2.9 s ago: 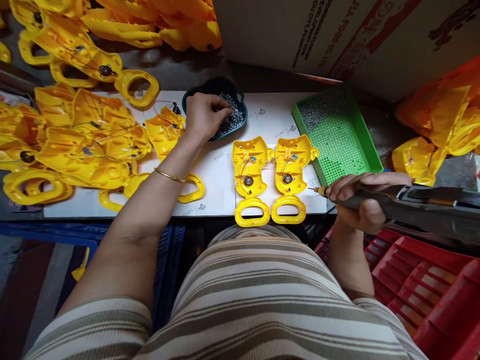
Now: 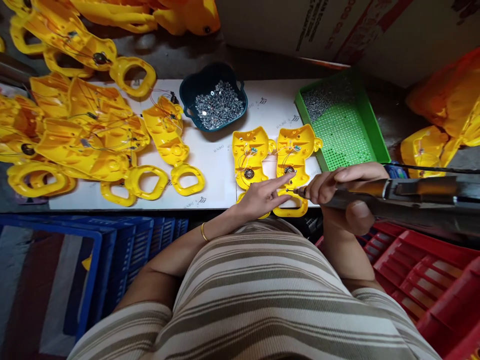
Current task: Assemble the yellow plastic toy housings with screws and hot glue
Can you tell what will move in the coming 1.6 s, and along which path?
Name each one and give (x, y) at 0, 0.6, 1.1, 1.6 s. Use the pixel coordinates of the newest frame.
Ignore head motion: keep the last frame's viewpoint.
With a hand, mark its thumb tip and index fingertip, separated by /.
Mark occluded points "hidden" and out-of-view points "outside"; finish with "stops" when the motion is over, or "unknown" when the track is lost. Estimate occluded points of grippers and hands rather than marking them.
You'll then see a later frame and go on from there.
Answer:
grey electric screwdriver: (401, 199) (401, 177) (387, 172) (392, 179)
left hand: (289, 196)/(294, 176) (289, 214)/(303, 204) (290, 209)/(301, 206) (288, 214)/(300, 208)
right hand: (353, 207)/(344, 180) (325, 181)/(326, 160) (307, 180)/(306, 168) (315, 193)/(306, 168)

